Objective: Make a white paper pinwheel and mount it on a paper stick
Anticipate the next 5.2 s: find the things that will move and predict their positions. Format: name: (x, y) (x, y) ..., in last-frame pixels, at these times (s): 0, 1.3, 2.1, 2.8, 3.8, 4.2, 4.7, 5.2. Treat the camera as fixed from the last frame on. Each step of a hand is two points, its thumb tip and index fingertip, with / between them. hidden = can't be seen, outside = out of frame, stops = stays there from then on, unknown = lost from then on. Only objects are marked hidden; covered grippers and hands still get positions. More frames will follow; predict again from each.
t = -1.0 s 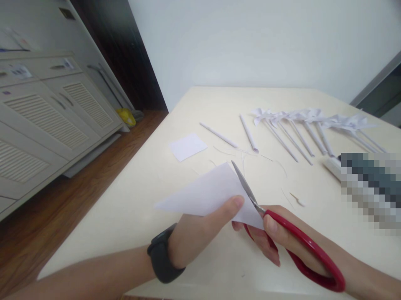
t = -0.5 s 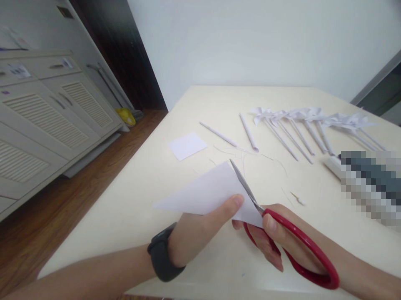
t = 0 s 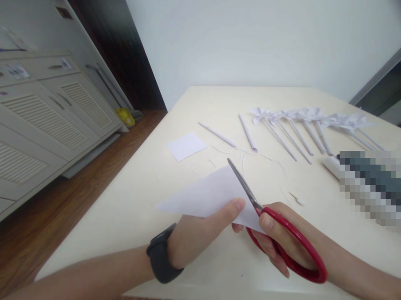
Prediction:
red-handled scissors: (269, 217) (276, 189) (275, 187) (276, 207) (273, 215) stops
folded white paper triangle: (214, 196) (241, 185) (232, 185) (213, 173) (215, 182) (214, 184) (214, 188) (214, 189)
left hand: (238, 204)/(238, 216) (251, 204)/(255, 211) (247, 206)/(248, 198) (232, 181)/(237, 177) (240, 186)/(241, 191) (238, 184)/(239, 192) (238, 184)/(238, 197) (232, 178)/(235, 191)
right hand: (256, 218)/(276, 259) (254, 209)/(268, 212) (256, 201)/(265, 210) (272, 208)/(274, 228) (262, 216)/(267, 239) (259, 217)/(273, 245) (254, 217)/(276, 248) (260, 208)/(274, 251)

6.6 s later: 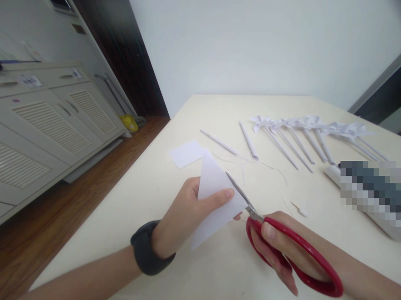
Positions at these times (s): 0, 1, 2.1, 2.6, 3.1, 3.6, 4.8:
folded white paper triangle: (216, 198) (221, 208) (222, 212) (226, 216) (228, 217) (231, 211) (234, 223)
left hand: (234, 191)/(240, 205) (234, 192)/(240, 194) (231, 187)/(239, 188) (236, 193)/(244, 193) (235, 194)/(242, 199) (235, 189)/(245, 189) (236, 192)/(246, 194)
right hand: (251, 223)/(282, 268) (258, 234)/(290, 273) (256, 233)/(293, 271) (255, 233)/(290, 265) (254, 239)/(292, 267) (255, 230)/(296, 265) (267, 226)/(301, 275)

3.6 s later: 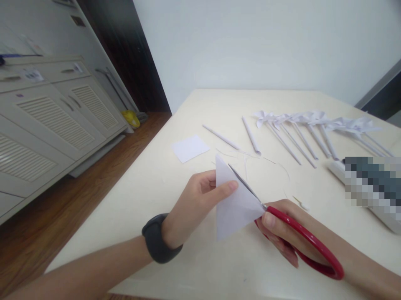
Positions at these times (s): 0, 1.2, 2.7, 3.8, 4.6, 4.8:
folded white paper triangle: (233, 203) (236, 213) (239, 225) (239, 226) stops
left hand: (237, 181)/(247, 181) (239, 184)/(249, 186) (237, 184)/(241, 202) (237, 185)/(238, 203) (231, 179)/(224, 201) (232, 179)/(225, 201)
right hand: (257, 220)/(296, 254) (270, 216)/(301, 262) (264, 222)/(290, 258) (275, 217)/(302, 271) (264, 220)/(297, 265) (263, 219)/(296, 264)

